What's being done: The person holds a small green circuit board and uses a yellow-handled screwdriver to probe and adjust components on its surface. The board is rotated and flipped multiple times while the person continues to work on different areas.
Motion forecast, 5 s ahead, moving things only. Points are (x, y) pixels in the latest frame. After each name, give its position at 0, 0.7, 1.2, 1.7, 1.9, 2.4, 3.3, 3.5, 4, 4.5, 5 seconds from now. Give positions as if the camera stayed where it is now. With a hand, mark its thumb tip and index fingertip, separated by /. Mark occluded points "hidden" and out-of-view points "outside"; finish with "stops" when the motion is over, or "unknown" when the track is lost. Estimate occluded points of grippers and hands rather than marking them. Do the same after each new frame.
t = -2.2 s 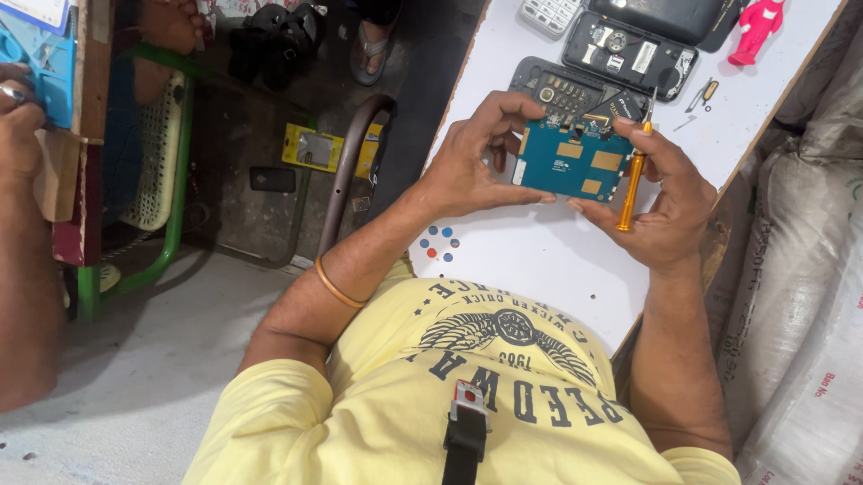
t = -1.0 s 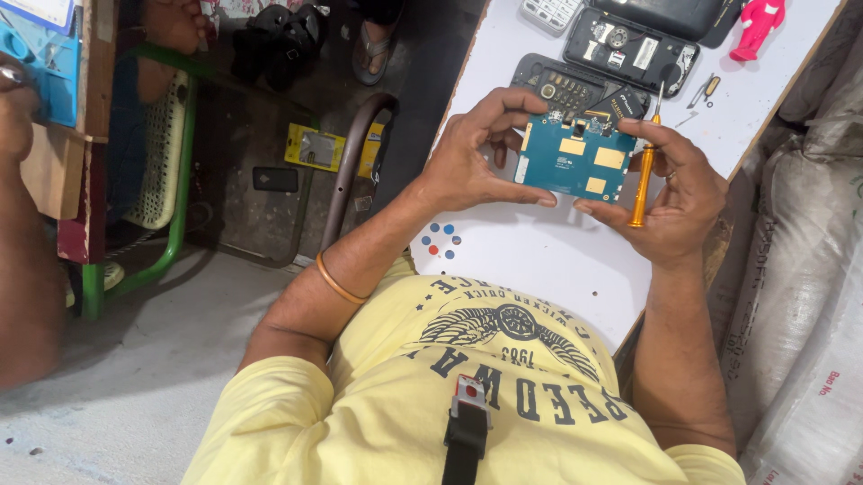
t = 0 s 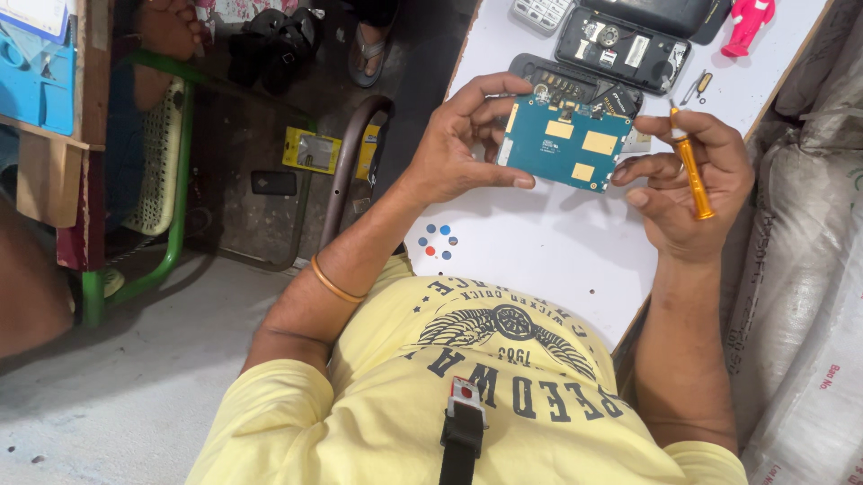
green circuit board: (564, 144) (542, 145) (545, 172) (542, 167) (541, 167) (544, 171) (543, 178) (542, 184) (537, 200) (550, 153) (548, 142)
yellow-handled screwdriver: (689, 164) (644, 191) (651, 193) (635, 190) (629, 192) (625, 193) (603, 197) (603, 203) (614, 219) (647, 171) (647, 164)
left hand: (528, 183)/(524, 89) (529, 165)/(509, 85) (550, 199)/(538, 188) (545, 192)/(542, 178) (545, 193)/(540, 182) (549, 196)/(538, 186) (549, 203)/(524, 199) (548, 209)/(524, 203) (539, 221)/(538, 190) (539, 141)/(551, 110) (549, 167)/(540, 95)
right hand: (630, 196)/(679, 117) (601, 175)/(633, 148) (604, 174)/(648, 153) (590, 170)/(631, 150) (588, 170)/(624, 153) (583, 175)/(615, 154) (573, 174)/(592, 163) (571, 180)/(593, 166) (579, 198)/(604, 178) (599, 163)/(634, 127) (596, 162)/(634, 120)

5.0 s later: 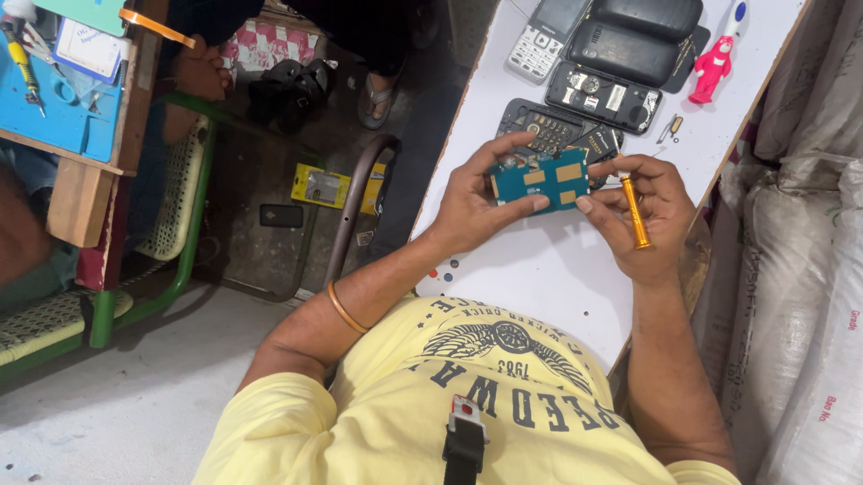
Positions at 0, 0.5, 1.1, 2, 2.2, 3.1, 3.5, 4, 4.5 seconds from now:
green circuit board: (541, 182) (549, 198) (560, 199) (564, 182) (557, 173) (551, 174) stops
yellow-handled screwdriver: (631, 203) (636, 203) (646, 203) (655, 199) (655, 201) (653, 212) (640, 216) (635, 216) (631, 218)
left hand: (542, 204)/(533, 141) (539, 197)/(538, 160) (546, 227)/(549, 155) (542, 218)/(537, 141) (540, 212)/(528, 137) (541, 205)/(522, 151) (540, 205)/(523, 143) (541, 207)/(535, 146) (543, 210)/(538, 151)
right hand: (586, 200)/(618, 164) (586, 200)/(626, 167) (603, 188)/(635, 171) (611, 195)/(650, 164) (604, 197)/(648, 161) (612, 186)/(647, 177) (605, 187)/(636, 180) (603, 190)/(628, 180) (599, 194)/(625, 179)

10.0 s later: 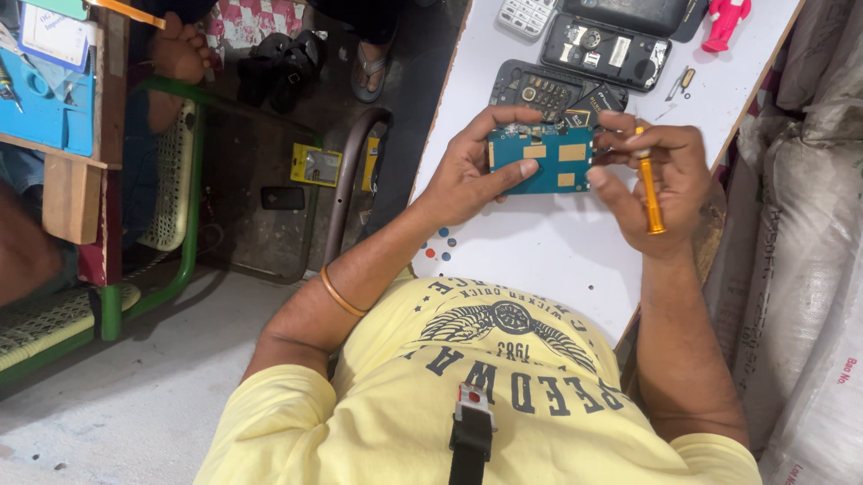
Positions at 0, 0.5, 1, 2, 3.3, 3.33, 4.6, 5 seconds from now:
green circuit board: (541, 160) (536, 165) (566, 162) (554, 160) stops
yellow-handled screwdriver: (647, 179) (616, 184) (648, 187) (642, 186) (648, 179) stops
left hand: (533, 167)/(534, 119) (531, 163)/(534, 127) (544, 179)/(544, 108) (549, 189)/(546, 117) stops
right hand: (594, 171)/(636, 139) (556, 210)/(599, 155) (573, 211)/(641, 148) (593, 200)/(618, 157) (596, 199)/(621, 154) stops

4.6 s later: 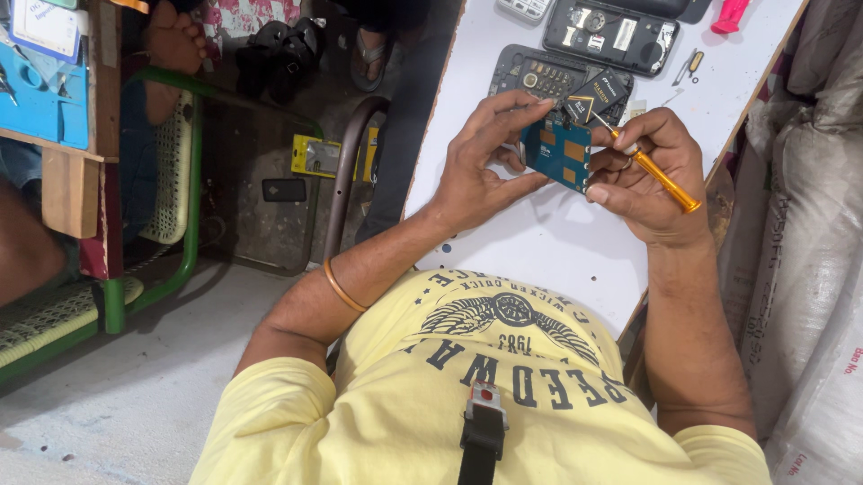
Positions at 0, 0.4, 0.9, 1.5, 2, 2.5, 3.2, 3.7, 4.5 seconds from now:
green circuit board: (557, 150) (557, 149) (556, 147) (559, 150) (558, 153) (559, 154) (569, 160) (578, 160) (579, 160)
yellow-handled screwdriver: (653, 168) (654, 166) (653, 162) (655, 160) (655, 162) (655, 163) (669, 173) (678, 185) (675, 190)
left hand: (551, 184)/(549, 108) (551, 184)/(549, 107) (550, 178)/(546, 104) (553, 178)/(548, 109) (553, 179)/(548, 111) (555, 179)/(552, 113) (553, 188)/(561, 119) (564, 210)/(582, 102) outside
right hand: (597, 190)/(625, 142) (601, 188)/(627, 139) (600, 181)/(625, 140) (603, 174)/(629, 144) (603, 177)/(628, 143) (603, 177)/(630, 145) (617, 161)/(640, 147) (620, 162)/(647, 145) (621, 168)/(646, 153)

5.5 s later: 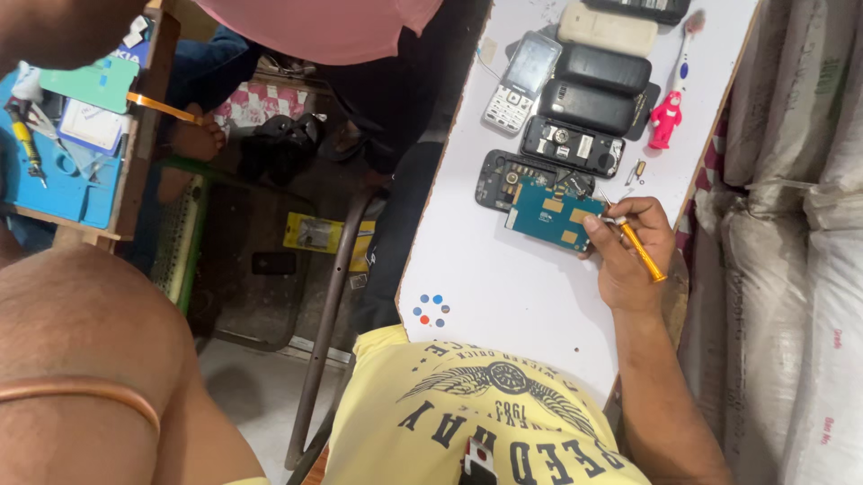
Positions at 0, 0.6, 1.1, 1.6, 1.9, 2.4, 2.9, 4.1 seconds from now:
green circuit board: (556, 217) (558, 220) (543, 213) (540, 206) (553, 211) (554, 219) (553, 219) (555, 228)
yellow-handled screwdriver: (636, 244) (643, 249) (637, 247) (635, 249) (644, 254) (644, 262) (638, 260) (635, 261)
left hand: (148, 244)/outside (531, 264)/(524, 175) (523, 251)/(506, 173) (521, 244)/(501, 166) (518, 236)/(507, 191) (515, 228)/(505, 225) (514, 229)/(501, 226) (517, 230)/(514, 222)
right hand: (591, 219)/(612, 211) (597, 226)/(620, 217) (592, 233)/(620, 213) (581, 247)/(620, 218) (594, 233)/(634, 220) (598, 232)/(641, 227) (596, 229)/(633, 225) (594, 232)/(628, 228)

